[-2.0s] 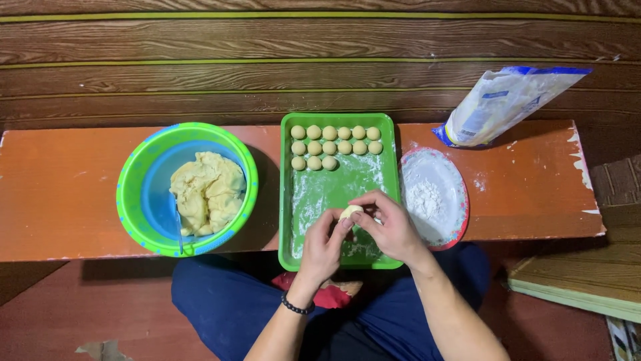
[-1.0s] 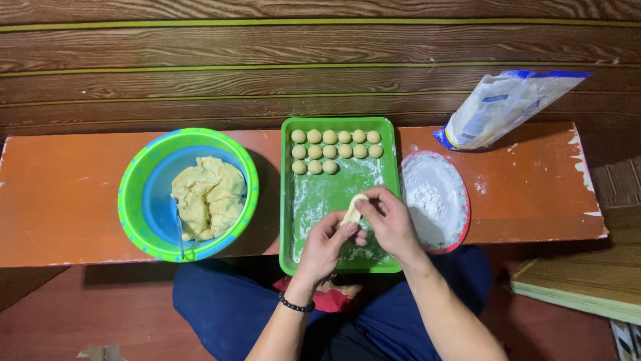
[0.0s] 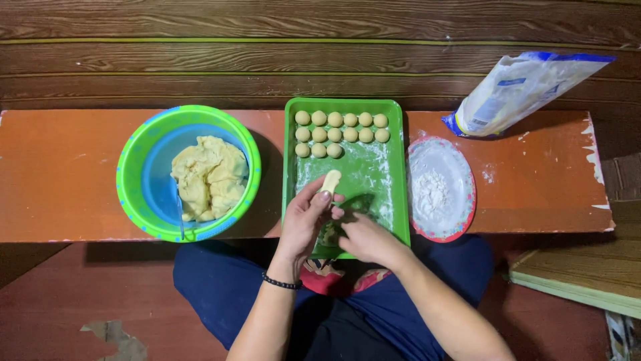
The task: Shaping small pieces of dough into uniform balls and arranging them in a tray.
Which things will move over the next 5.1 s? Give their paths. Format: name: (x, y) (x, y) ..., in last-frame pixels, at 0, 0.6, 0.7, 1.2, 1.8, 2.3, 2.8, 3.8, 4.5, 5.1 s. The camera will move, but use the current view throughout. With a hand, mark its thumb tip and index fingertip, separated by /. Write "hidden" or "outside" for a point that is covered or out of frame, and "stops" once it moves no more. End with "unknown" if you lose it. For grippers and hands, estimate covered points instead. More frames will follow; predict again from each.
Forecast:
small piece of pale dough: (330, 183) (319, 185) (318, 185) (342, 188) (323, 185) (339, 187) (321, 187) (346, 208) (349, 202) (351, 201)
left hand: (327, 194)/(329, 181) (321, 196)/(322, 180) (320, 194)/(321, 179) (344, 195)/(342, 180) (325, 189)/(325, 177) (340, 195)/(338, 180) (323, 187)/(321, 175) (347, 205)/(347, 192) (350, 208)/(347, 194) (349, 207)/(346, 200)
right hand: (332, 235)/(339, 232) (346, 243)/(343, 243) (345, 241)/(338, 236) (351, 200)/(348, 184) (375, 193)/(373, 185) (348, 196)/(347, 187) (346, 217)/(345, 209) (356, 208)/(350, 193) (355, 212)/(352, 191) (360, 207)/(358, 193)

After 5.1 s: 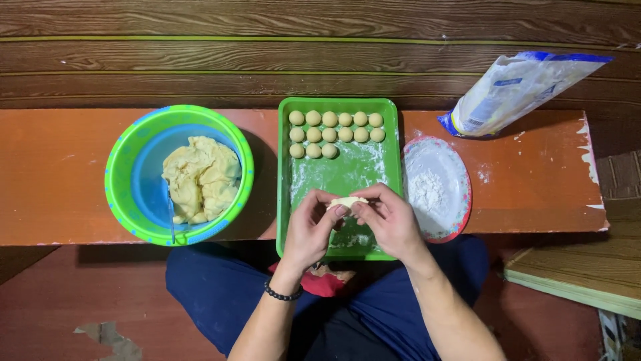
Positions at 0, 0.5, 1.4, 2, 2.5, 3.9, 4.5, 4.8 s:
small piece of pale dough: (347, 203) (351, 203) (346, 204) (347, 200) (344, 207) (347, 215) (349, 208) (361, 211)
left hand: (344, 208)/(341, 201) (343, 210)/(344, 207) (355, 212)/(356, 219) (352, 207)/(356, 208) (350, 214)/(345, 207) (342, 211)/(347, 207) (349, 215)/(356, 212) (357, 224)/(363, 221)

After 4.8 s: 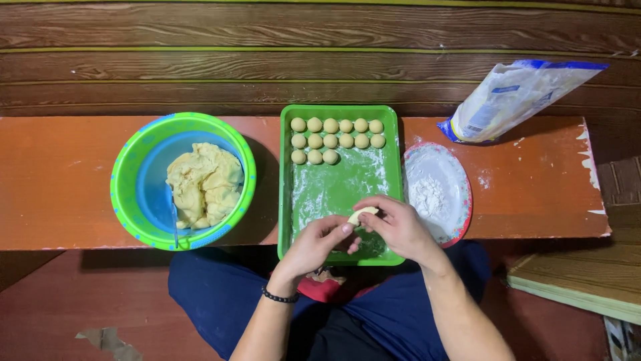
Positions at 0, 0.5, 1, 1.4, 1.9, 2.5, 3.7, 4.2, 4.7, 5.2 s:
small piece of pale dough: (361, 215) (363, 204) (360, 198) (361, 206) (352, 207) (342, 208) (333, 194) (340, 210) (353, 211) (345, 210)
left hand: (356, 228)/(362, 224) (360, 222)/(363, 210) (352, 214)/(354, 204) (360, 223)/(352, 208) (331, 207)/(342, 203) (347, 215)/(342, 202) (336, 205)/(341, 195) (344, 217)/(340, 210) (354, 221)/(352, 212) (352, 222)/(345, 202)
right hand: (364, 217)/(354, 203) (365, 199)/(360, 177) (370, 190)/(361, 165) (361, 184)/(353, 162) (341, 223)/(319, 186) (344, 207)/(337, 193) (343, 221)/(332, 193) (343, 221)/(346, 203) (360, 198)/(357, 191) (351, 210)/(345, 206)

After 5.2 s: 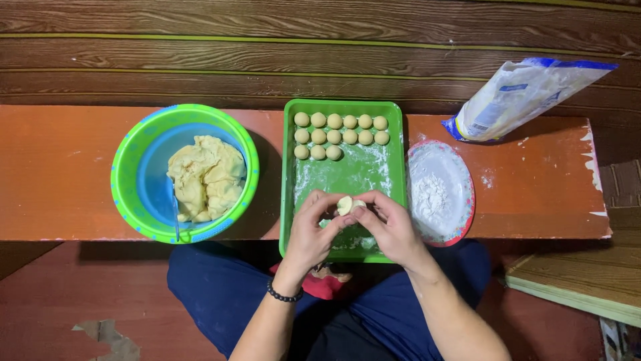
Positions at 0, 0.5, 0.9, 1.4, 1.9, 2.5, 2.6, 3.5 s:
small piece of pale dough: (349, 206) (350, 197) (314, 183) (292, 185) (290, 191) (339, 196) (344, 197) (354, 205)
left hand: (356, 218)/(349, 198) (345, 203)/(346, 210) (313, 186)/(308, 169) (286, 191)/(280, 175) (290, 196)/(281, 180) (344, 207)/(336, 188) (347, 209)/(342, 190) (348, 207)/(347, 206)
right hand: (355, 206)/(349, 202) (356, 210)/(354, 188) (345, 212)/(341, 188) (334, 238)/(333, 232) (324, 225)/(324, 222) (343, 195)/(347, 180) (344, 201)/(347, 172) (353, 214)/(351, 198)

